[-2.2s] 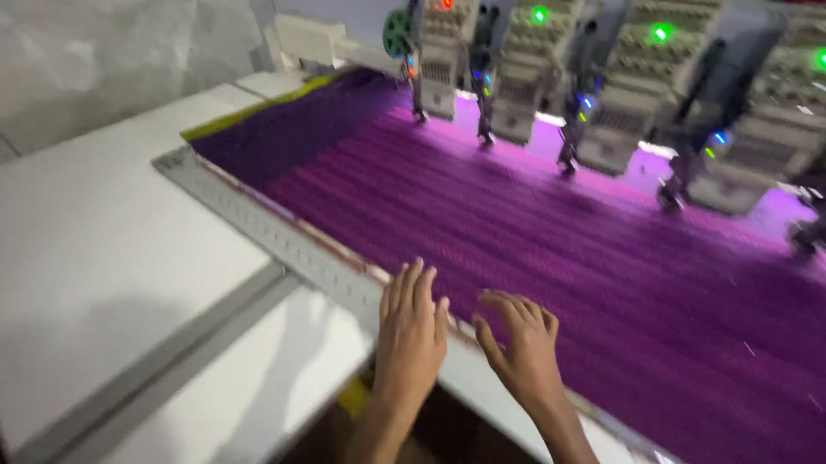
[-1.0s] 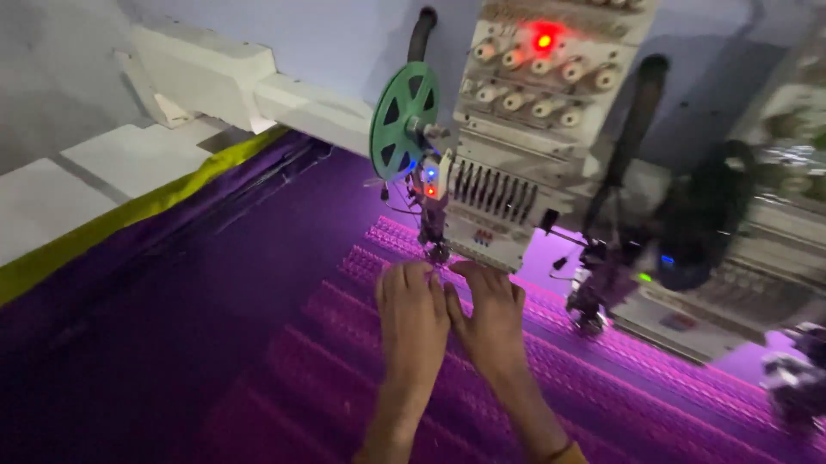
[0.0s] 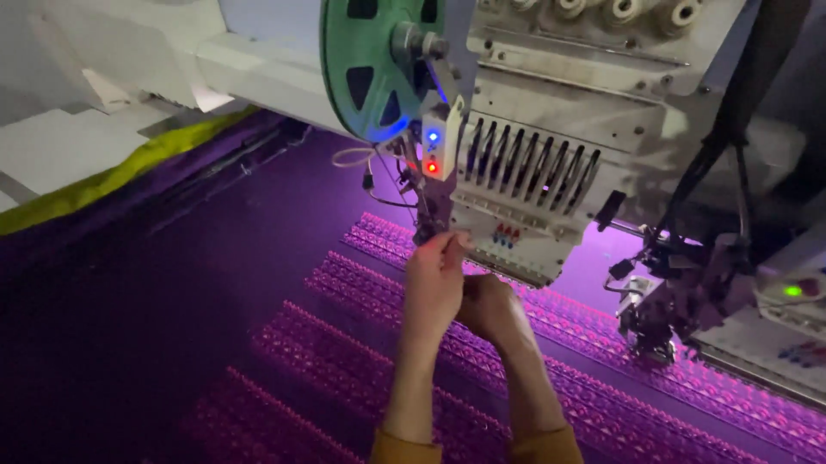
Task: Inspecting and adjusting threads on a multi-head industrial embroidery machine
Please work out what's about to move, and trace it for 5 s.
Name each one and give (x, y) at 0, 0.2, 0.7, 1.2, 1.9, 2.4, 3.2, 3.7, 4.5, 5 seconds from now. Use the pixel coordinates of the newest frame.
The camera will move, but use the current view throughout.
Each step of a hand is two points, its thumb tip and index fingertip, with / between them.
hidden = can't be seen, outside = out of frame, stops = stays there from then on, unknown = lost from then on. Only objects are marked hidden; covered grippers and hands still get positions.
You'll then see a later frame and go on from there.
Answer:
thin embroidery thread: (462, 258) (461, 271) (447, 289) (445, 258) (452, 253) (448, 255) (458, 245) (458, 240) (456, 242) (447, 240)
left hand: (463, 238)/(471, 238) (456, 242)/(461, 239) (443, 293)/(447, 294) (442, 259)/(442, 251) (437, 264)/(434, 255) (448, 264)/(445, 256) (447, 254)/(440, 257) (446, 246)/(451, 244) (455, 250)/(456, 248) (450, 248)/(449, 246)
right hand: (450, 303)/(450, 303) (467, 319)/(468, 320) (427, 314)/(429, 298) (455, 265)/(449, 263) (463, 259)/(455, 259) (457, 306)/(456, 266) (475, 232)/(468, 235) (469, 232)/(470, 228) (465, 233)/(465, 228) (459, 240)/(460, 235)

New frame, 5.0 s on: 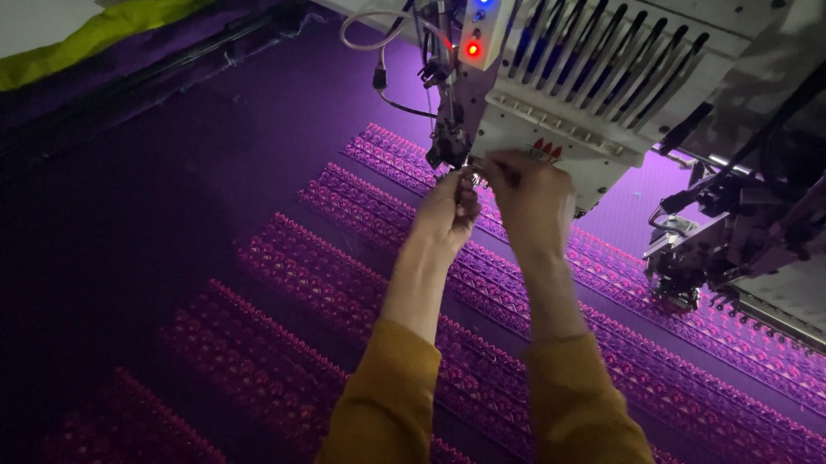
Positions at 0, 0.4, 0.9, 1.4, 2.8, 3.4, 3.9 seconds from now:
thin embroidery thread: (469, 166) (454, 200) (461, 198) (470, 191) (450, 203) (466, 195) (468, 187)
left hand: (469, 177)/(467, 175) (445, 206)/(455, 211) (452, 195)/(459, 189) (458, 194)/(464, 181) (448, 207)/(446, 201) (463, 192)/(461, 190) (462, 174)/(454, 177)
right hand: (486, 166)/(487, 160) (466, 227)/(456, 200) (462, 202)/(465, 204) (475, 196)/(478, 199) (452, 212)/(447, 190) (469, 204)/(470, 203) (474, 192)/(479, 195)

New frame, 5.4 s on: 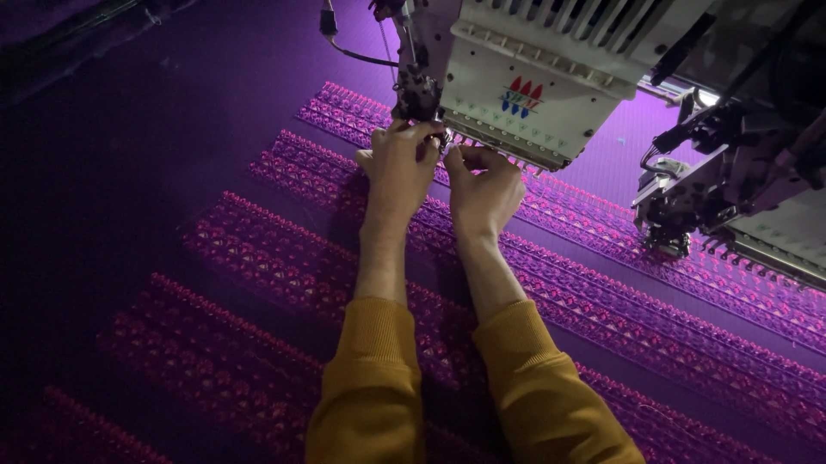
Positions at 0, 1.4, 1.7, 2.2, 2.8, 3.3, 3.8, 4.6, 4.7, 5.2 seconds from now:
thin embroidery thread: (447, 146) (446, 145) (448, 142) (449, 141) (449, 141) (450, 140) (448, 139) (452, 140) (452, 139) (426, 143)
left hand: (435, 144)/(444, 132) (437, 148)/(443, 130) (437, 149)/(444, 135) (434, 154)/(442, 138) (433, 152)/(440, 136) (435, 153)/(441, 136) (442, 142)/(444, 134) (448, 147)/(438, 143) (447, 147)/(437, 142) (426, 149)/(418, 142)
right hand: (451, 152)/(458, 151) (451, 150)/(457, 149) (453, 149)/(458, 148) (454, 146)/(460, 145) (456, 148)/(462, 146) (459, 148)/(463, 145) (457, 147)/(462, 145) (459, 148)/(460, 150) (460, 149)/(460, 149) (457, 169)/(451, 150)

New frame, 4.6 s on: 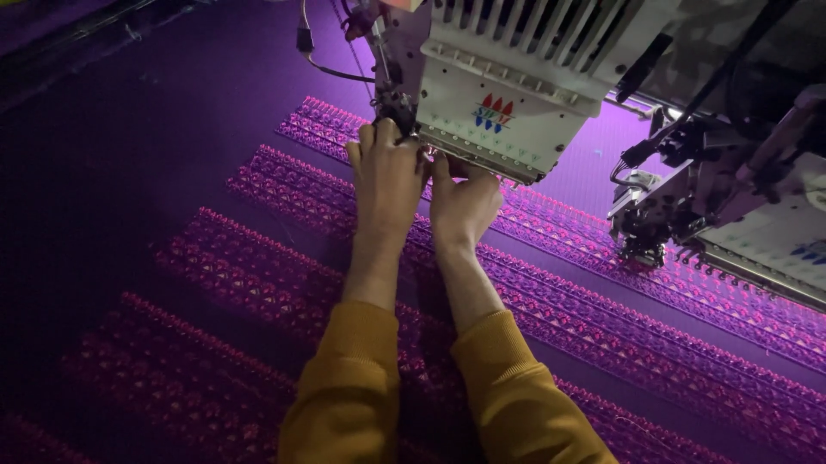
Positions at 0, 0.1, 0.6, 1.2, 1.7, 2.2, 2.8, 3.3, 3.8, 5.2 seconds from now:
thin embroidery thread: (431, 152) (431, 151) (403, 156) (374, 175) (392, 192) (402, 218) (376, 170) (411, 209) (402, 196) (438, 228)
left hand: (427, 159)/(417, 155) (426, 159)/(417, 154) (403, 162)/(396, 155) (328, 199)/(332, 185) (371, 217)/(370, 212) (387, 256)/(398, 260) (327, 219)/(343, 224) (397, 264)/(407, 273) (381, 243)/(386, 247) (432, 222)/(450, 236)
right hand: (437, 161)/(439, 162) (437, 161)/(438, 161) (434, 181)/(429, 163) (437, 195)/(430, 178) (440, 183)/(430, 166) (432, 193)/(434, 161) (438, 189)/(439, 160) (452, 147)/(439, 163) (434, 132)/(425, 141) (482, 266)/(466, 254)

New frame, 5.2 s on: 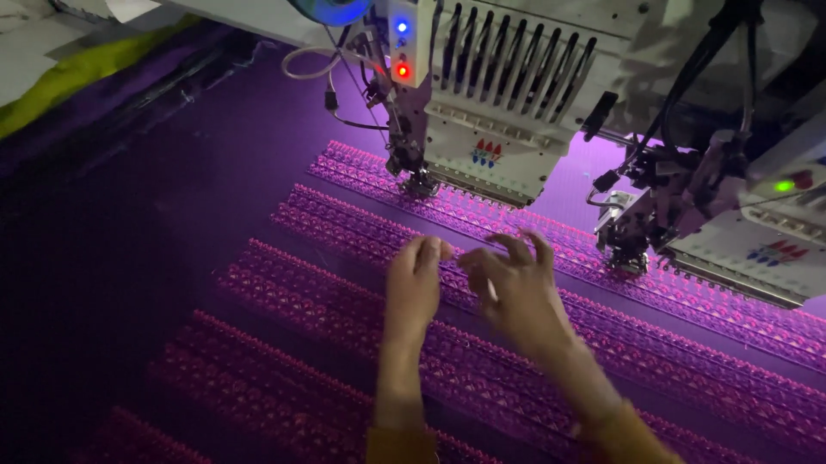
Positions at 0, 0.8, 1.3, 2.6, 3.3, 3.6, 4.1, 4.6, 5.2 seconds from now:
thin embroidery thread: (441, 247) (423, 228) (422, 215) hidden hidden hidden hidden hidden hidden
left hand: (436, 243)/(452, 254) (403, 227)/(416, 254) (410, 228)/(420, 239) (674, 362)/(681, 375) (676, 397)/(705, 399) (641, 366)/(644, 369) (553, 348)/(567, 351) (464, 287)/(479, 288) (668, 376)/(698, 372)
right hand: (480, 278)/(466, 269) (459, 213)/(434, 213) (442, 167)/(438, 176) (649, 277)/(642, 282) (684, 281)/(695, 288) (661, 261)/(636, 253) outside (729, 302)/(739, 301) (708, 330)/(698, 328)

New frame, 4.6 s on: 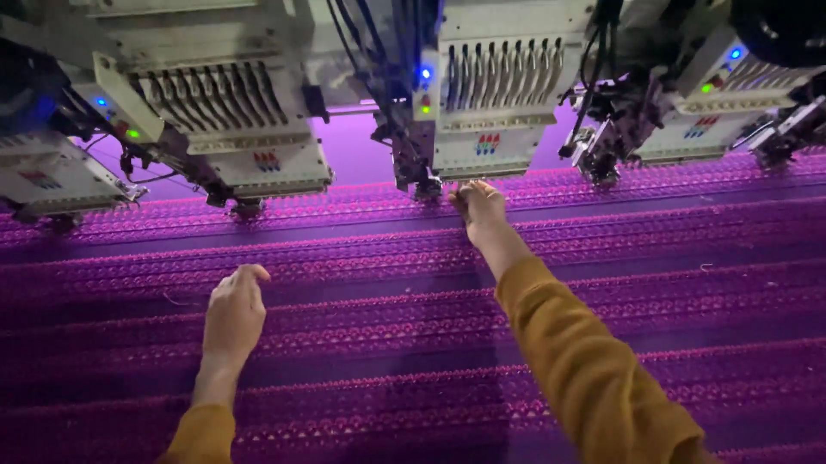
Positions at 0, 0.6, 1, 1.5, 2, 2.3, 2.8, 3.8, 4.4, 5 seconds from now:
left hand: (249, 284)/(262, 278) (406, 273)/(420, 260) (452, 248)/(464, 247) (444, 276)/(465, 260) (442, 279)/(457, 274) (472, 297)/(493, 305) outside unknown
right hand: (461, 190)/(466, 187) (454, 218)/(451, 219) (466, 337)/(443, 327) (442, 190)/(440, 194) (441, 189)/(429, 196) (472, 209)/(424, 229) outside unknown

